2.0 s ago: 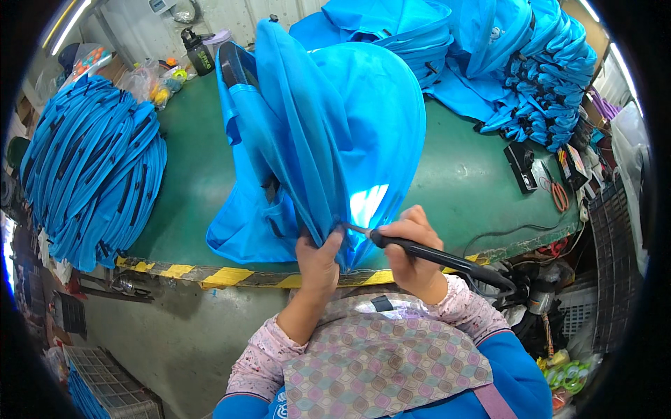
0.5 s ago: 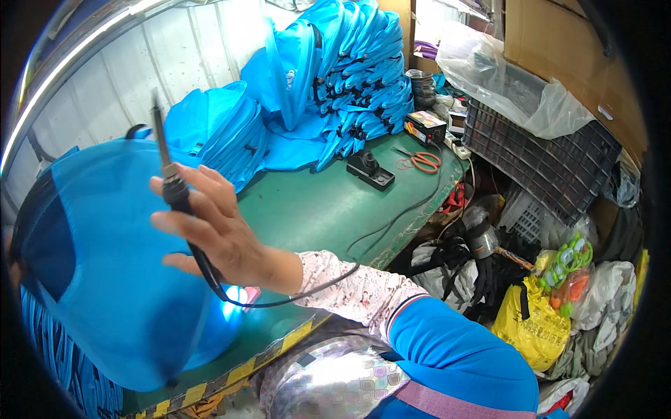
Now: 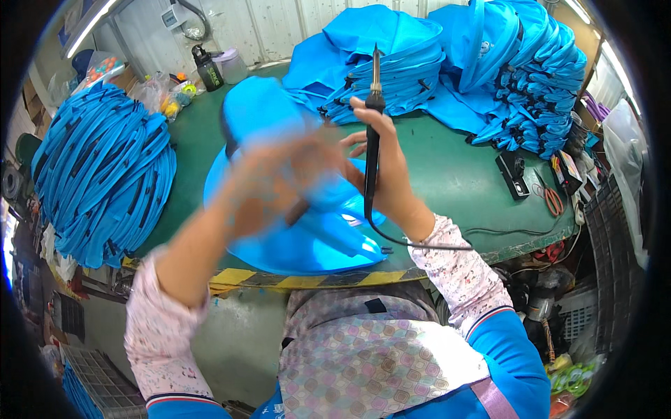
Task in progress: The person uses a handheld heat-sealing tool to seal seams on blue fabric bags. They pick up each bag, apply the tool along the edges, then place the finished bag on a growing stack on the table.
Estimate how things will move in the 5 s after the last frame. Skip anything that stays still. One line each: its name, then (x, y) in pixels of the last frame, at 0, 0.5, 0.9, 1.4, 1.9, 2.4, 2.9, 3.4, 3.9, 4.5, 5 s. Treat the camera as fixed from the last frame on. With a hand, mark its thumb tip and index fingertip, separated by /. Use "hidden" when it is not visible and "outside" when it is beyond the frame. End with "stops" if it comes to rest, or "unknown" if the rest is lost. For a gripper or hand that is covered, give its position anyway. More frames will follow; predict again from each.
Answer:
black corded soldering iron: (374, 126) (261, 231) (393, 162) (433, 183) (428, 272) (377, 284) (406, 234) (409, 250) (373, 275) (418, 156) (436, 158)
blue fabric bag with bear print: (288, 189) (281, 184) (264, 169) (321, 149) (331, 153) (333, 149) (330, 145) (342, 145) (342, 141) (334, 133) (330, 46)
left hand: (318, 168)/(319, 158) (260, 262)/(265, 258) (318, 205)/(317, 172) (331, 228)/(327, 214) (348, 227)/(341, 213) (346, 227)/(337, 212) (339, 225)/(328, 216) (343, 222)/(333, 218) (342, 225)/(331, 223) (338, 220)/(313, 202) (311, 71)/(302, 52)
right hand: (337, 159)/(362, 109) (280, 257)/(252, 242) (343, 184)/(385, 147) (396, 182)/(427, 165) (411, 268)/(416, 251) (363, 274)/(364, 264) (382, 240)/(384, 226) (373, 238)/(380, 222) (349, 262)/(352, 244) (395, 152)/(419, 126) (406, 169)/(433, 143)

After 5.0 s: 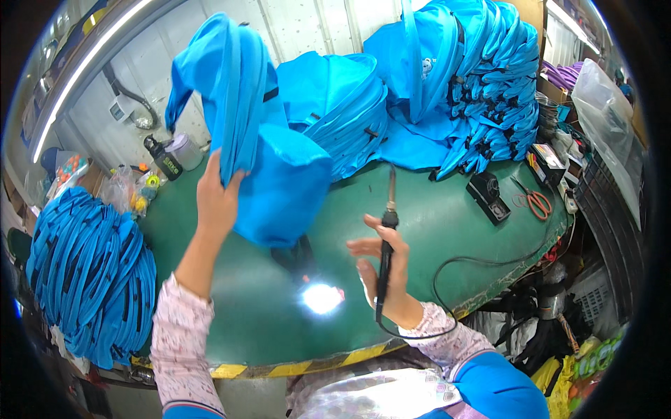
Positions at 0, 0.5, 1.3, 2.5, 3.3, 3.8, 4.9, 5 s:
black corded soldering iron: (387, 241) (404, 243) (392, 251) (306, 281) (331, 268) (318, 262) (326, 282) (333, 289)
blue fabric bag with bear print: (252, 136) (308, 105) (300, 111) (275, 115) stops
headlamp with black strap: (309, 281) (309, 281) (309, 281) (276, 280) (269, 285) stops
stack of blue fabric bags: (91, 278) (91, 278) (91, 278) (91, 278) (91, 278) (86, 280) (115, 298) (115, 298)
left hand: (240, 170)/(227, 150) (326, 157)/(309, 131) (279, 175)/(268, 143) (292, 398)/(294, 400) (71, 291)/(49, 254) (101, 279)/(95, 263) (91, 273)/(81, 246) (90, 249)/(80, 229)
right hand: (357, 259)/(379, 228) (378, 259)/(395, 232) (368, 266)/(383, 238) (298, 321)/(295, 280) (314, 299)/(324, 255) (304, 290)/(311, 248) (305, 312)/(314, 274) (310, 317)/(321, 280)

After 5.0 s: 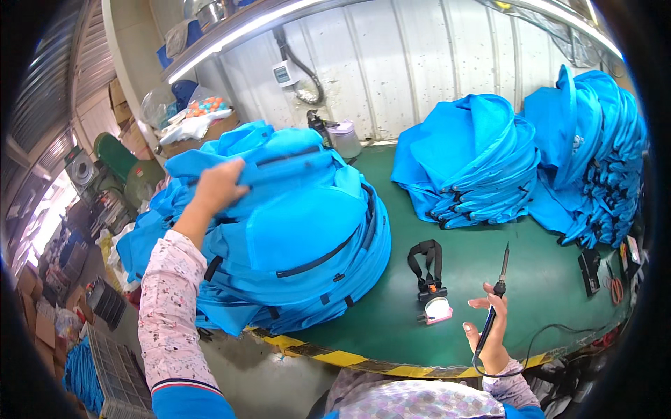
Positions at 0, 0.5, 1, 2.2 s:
black corded soldering iron: (495, 304) (530, 288) (516, 268) (528, 315)
blue fabric bag with black trim: (257, 168) (248, 114) (419, 247) (412, 251)
left hand: (241, 186)/(238, 162) (173, 74)/(176, 88) (350, 286)/(308, 271) (439, 329)/(440, 312)
right hand: (463, 324)/(490, 294) (499, 302)/(530, 274) (472, 274)/(520, 252) (514, 317)/(523, 298)

